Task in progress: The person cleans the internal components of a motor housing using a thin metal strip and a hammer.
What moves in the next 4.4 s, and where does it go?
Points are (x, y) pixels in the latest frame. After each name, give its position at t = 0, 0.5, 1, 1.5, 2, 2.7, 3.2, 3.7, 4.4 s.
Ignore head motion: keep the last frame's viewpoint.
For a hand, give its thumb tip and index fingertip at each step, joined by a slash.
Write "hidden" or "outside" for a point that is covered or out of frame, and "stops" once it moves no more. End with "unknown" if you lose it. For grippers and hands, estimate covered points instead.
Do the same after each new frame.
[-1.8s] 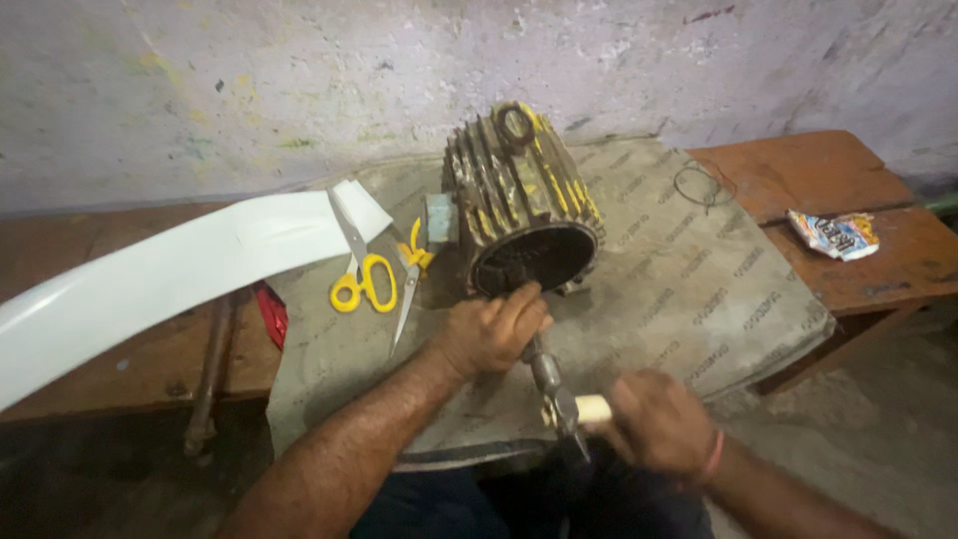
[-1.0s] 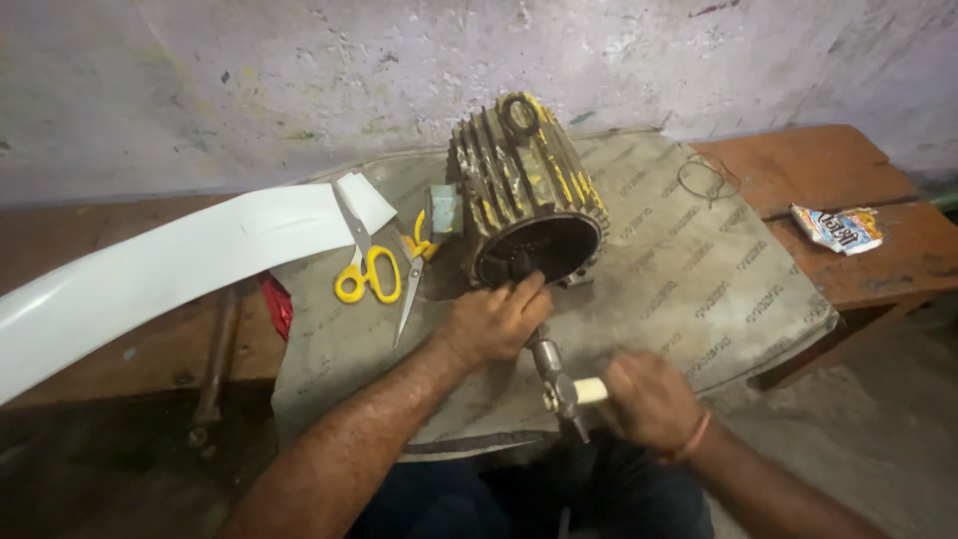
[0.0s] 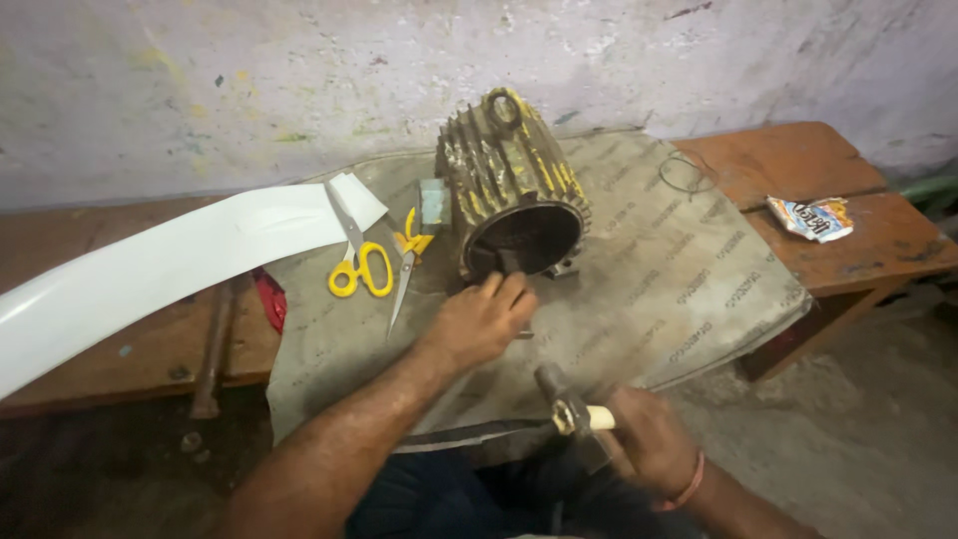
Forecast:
hammer with pale handle: (585, 418) (571, 420) (573, 414) (565, 424) (569, 425) (575, 404) (536, 363) (562, 387) (585, 351)
dark flat metal bar: (516, 287) (514, 297) (509, 293) (511, 294) (510, 292) (490, 286) (481, 281) (521, 269) (547, 271)
left hand: (517, 318)/(523, 299) (506, 314)/(524, 292) (497, 314)/(520, 290) (500, 319)/(522, 292) (500, 320)/(520, 290) (482, 310)/(504, 281) (478, 295)/(497, 267) (512, 298)/(534, 264) (534, 274)/(555, 239)
right hand: (599, 434)/(607, 408) (585, 426)/(591, 394) (587, 419)/(588, 383) (574, 440)/(591, 417) (582, 416)/(583, 390) (599, 429)/(605, 409) (549, 381)/(560, 349) (565, 399)/(572, 365) (593, 361)/(604, 339)

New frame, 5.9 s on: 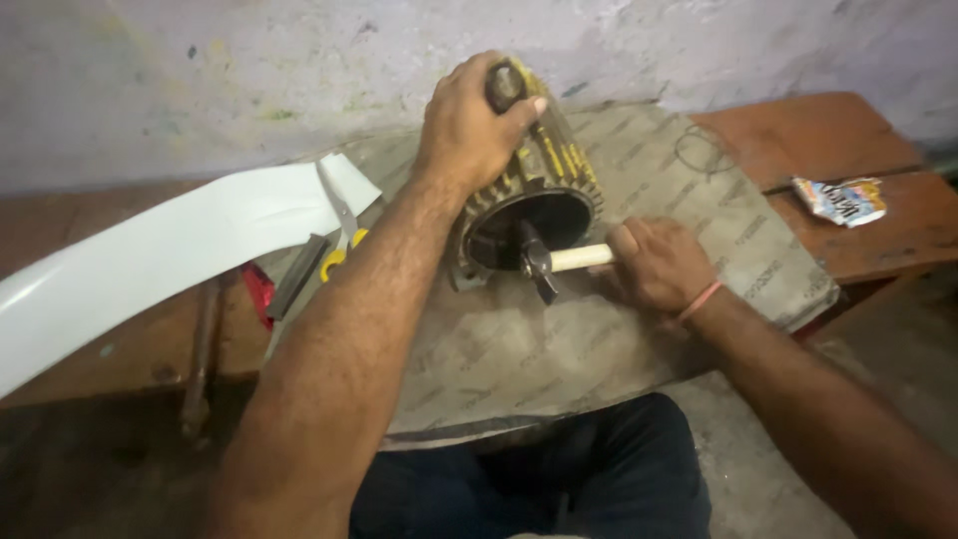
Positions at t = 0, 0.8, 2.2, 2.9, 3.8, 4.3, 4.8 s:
hammer with pale handle: (569, 259) (529, 273) (568, 264) (522, 286) (638, 204) (650, 206) (656, 202)
left hand: (534, 110)/(496, 66) (529, 113)/(494, 79) (523, 111)/(492, 73) (522, 111)/(494, 78) (386, 225)/(372, 226) (385, 216)/(376, 215) (401, 218)/(387, 211)
right hand: (597, 274)/(617, 248) (551, 287)/(579, 273) (591, 281)/(618, 265) (549, 295)/(570, 268) (654, 219)/(668, 214) (663, 221)/(674, 221) (666, 217)/(677, 214)

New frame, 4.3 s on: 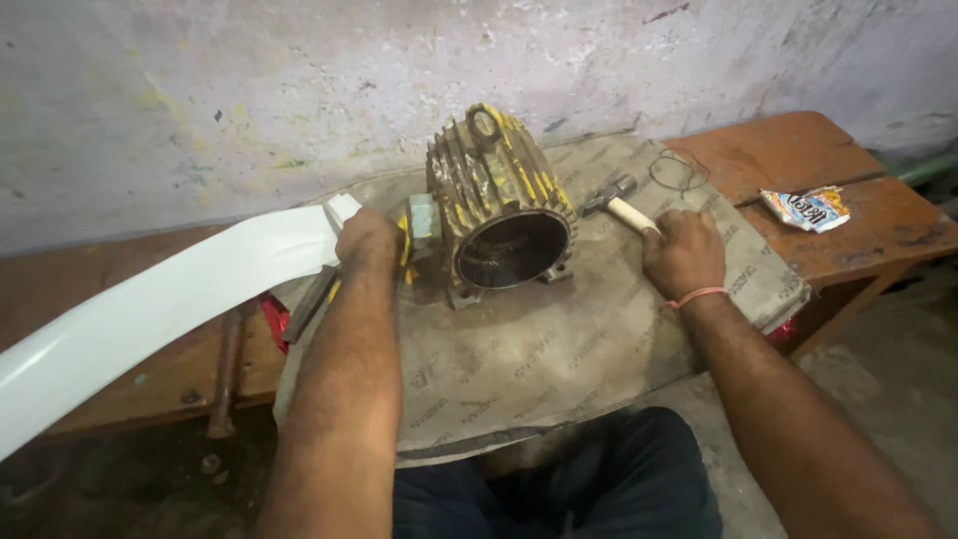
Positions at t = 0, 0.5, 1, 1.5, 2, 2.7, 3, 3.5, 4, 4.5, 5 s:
thin yellow and silver metal strip: hidden (405, 257) (405, 257) (431, 234) (485, 184) (549, 323) (526, 271) (505, 268) (481, 256) (478, 265) (478, 266)
yellow-handled scissors: (407, 258) (405, 276) (372, 273) (335, 269) stops
left hand: (390, 238)/(381, 237) (405, 240)/(392, 233) (354, 195)/(350, 195) (387, 225)/(375, 227) (485, 174)/(477, 170) (450, 182)/(450, 191) (511, 143)/(499, 82) (501, 151)/(492, 95) (499, 156)/(487, 102) (493, 155)/(477, 106) (497, 154)/(486, 106)
right hand: (648, 230)/(659, 230) (650, 226)/(661, 223) (645, 227)/(659, 225) (649, 226)/(664, 226) (626, 242)/(614, 228) (568, 365)/(565, 357) (529, 290)/(530, 254) (510, 289)/(510, 261) (481, 266)/(479, 235) (479, 281)/(475, 249) (480, 297)/(481, 262)

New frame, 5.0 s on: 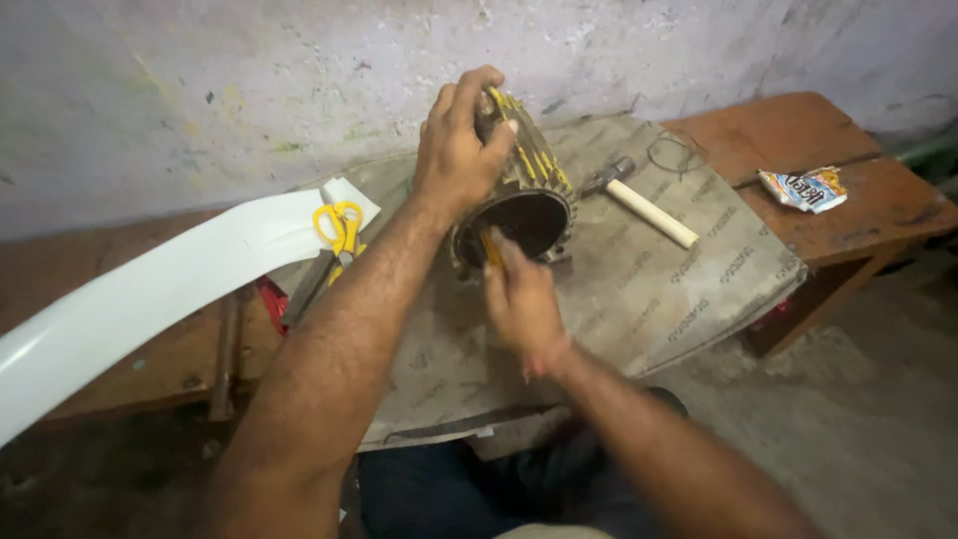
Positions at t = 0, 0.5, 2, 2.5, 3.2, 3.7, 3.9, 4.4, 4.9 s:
thin yellow and silver metal strip: (488, 241) (486, 237) (495, 245) (487, 234) (488, 227) (495, 251) (497, 253) (502, 259) (488, 232)
right hand: (489, 274)/(490, 239) (491, 251)/(490, 223) (505, 271)/(502, 249) (485, 254)/(479, 227) (488, 238)/(489, 219) (504, 266)/(499, 239) (511, 254)/(507, 232) (515, 262)/(505, 234) (493, 248)/(492, 224)

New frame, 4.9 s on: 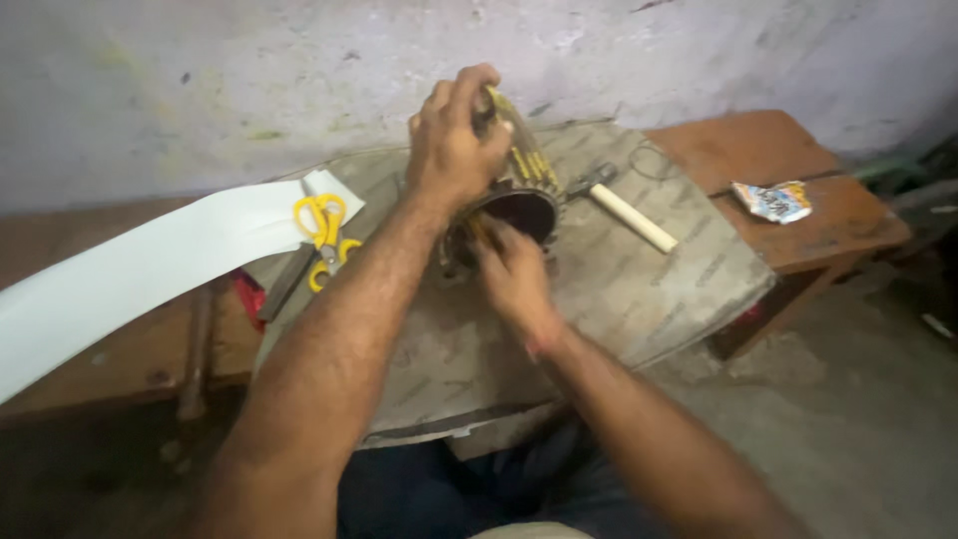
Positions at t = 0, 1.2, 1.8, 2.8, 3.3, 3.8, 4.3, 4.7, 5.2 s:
thin yellow and silver metal strip: (476, 229) (500, 236) (480, 215) (464, 222) (471, 219) (478, 217) (485, 214) (483, 231) (505, 283)
left hand: (502, 128)/(492, 77) (490, 127)/(486, 74) (496, 129)/(490, 77) (488, 118)/(483, 73) (471, 87)/(472, 44) (496, 108)/(493, 68) (504, 116)/(497, 59) (497, 122)/(492, 69) (492, 129)/(483, 74)
right hand: (481, 245)/(480, 221) (512, 252)/(509, 228) (481, 224)/(474, 216) (465, 231)/(458, 205) (451, 190)/(444, 193) (474, 211)/(476, 197) (486, 222)/(484, 201) (486, 248)/(478, 223) (520, 312)/(513, 285)

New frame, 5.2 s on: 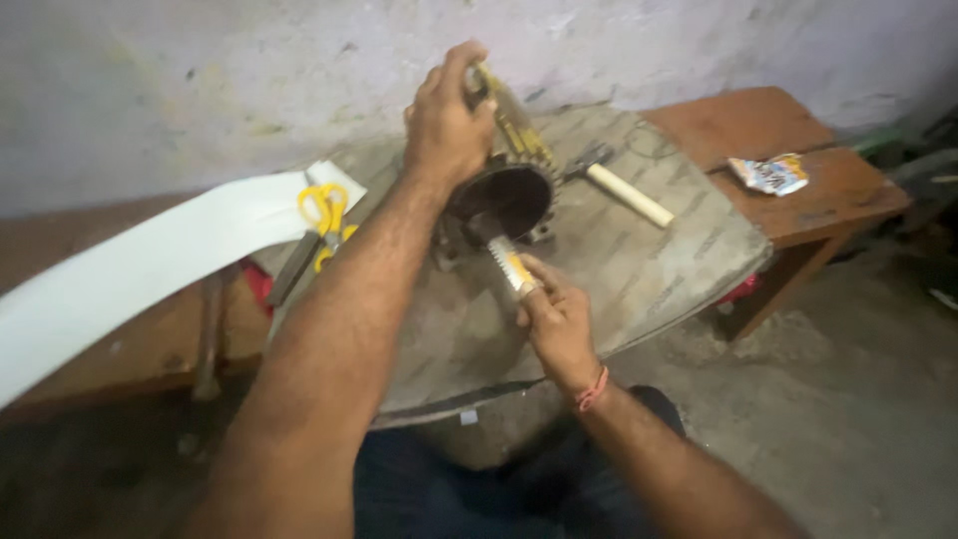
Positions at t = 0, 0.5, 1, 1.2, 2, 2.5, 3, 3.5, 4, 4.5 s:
thin yellow and silver metal strip: (506, 259) (485, 217) (481, 204) (481, 223) (477, 206) (479, 192) (482, 190) (486, 196) (484, 213) hidden
right hand: (521, 286)/(514, 261) (492, 234)/(486, 214) (477, 213)/(476, 194) (494, 235)/(493, 219) (478, 217)/(476, 199) (475, 201)/(478, 183) (479, 190)/(475, 180) (489, 204)/(491, 189) (479, 222)/(477, 206) (478, 202)/(472, 200)

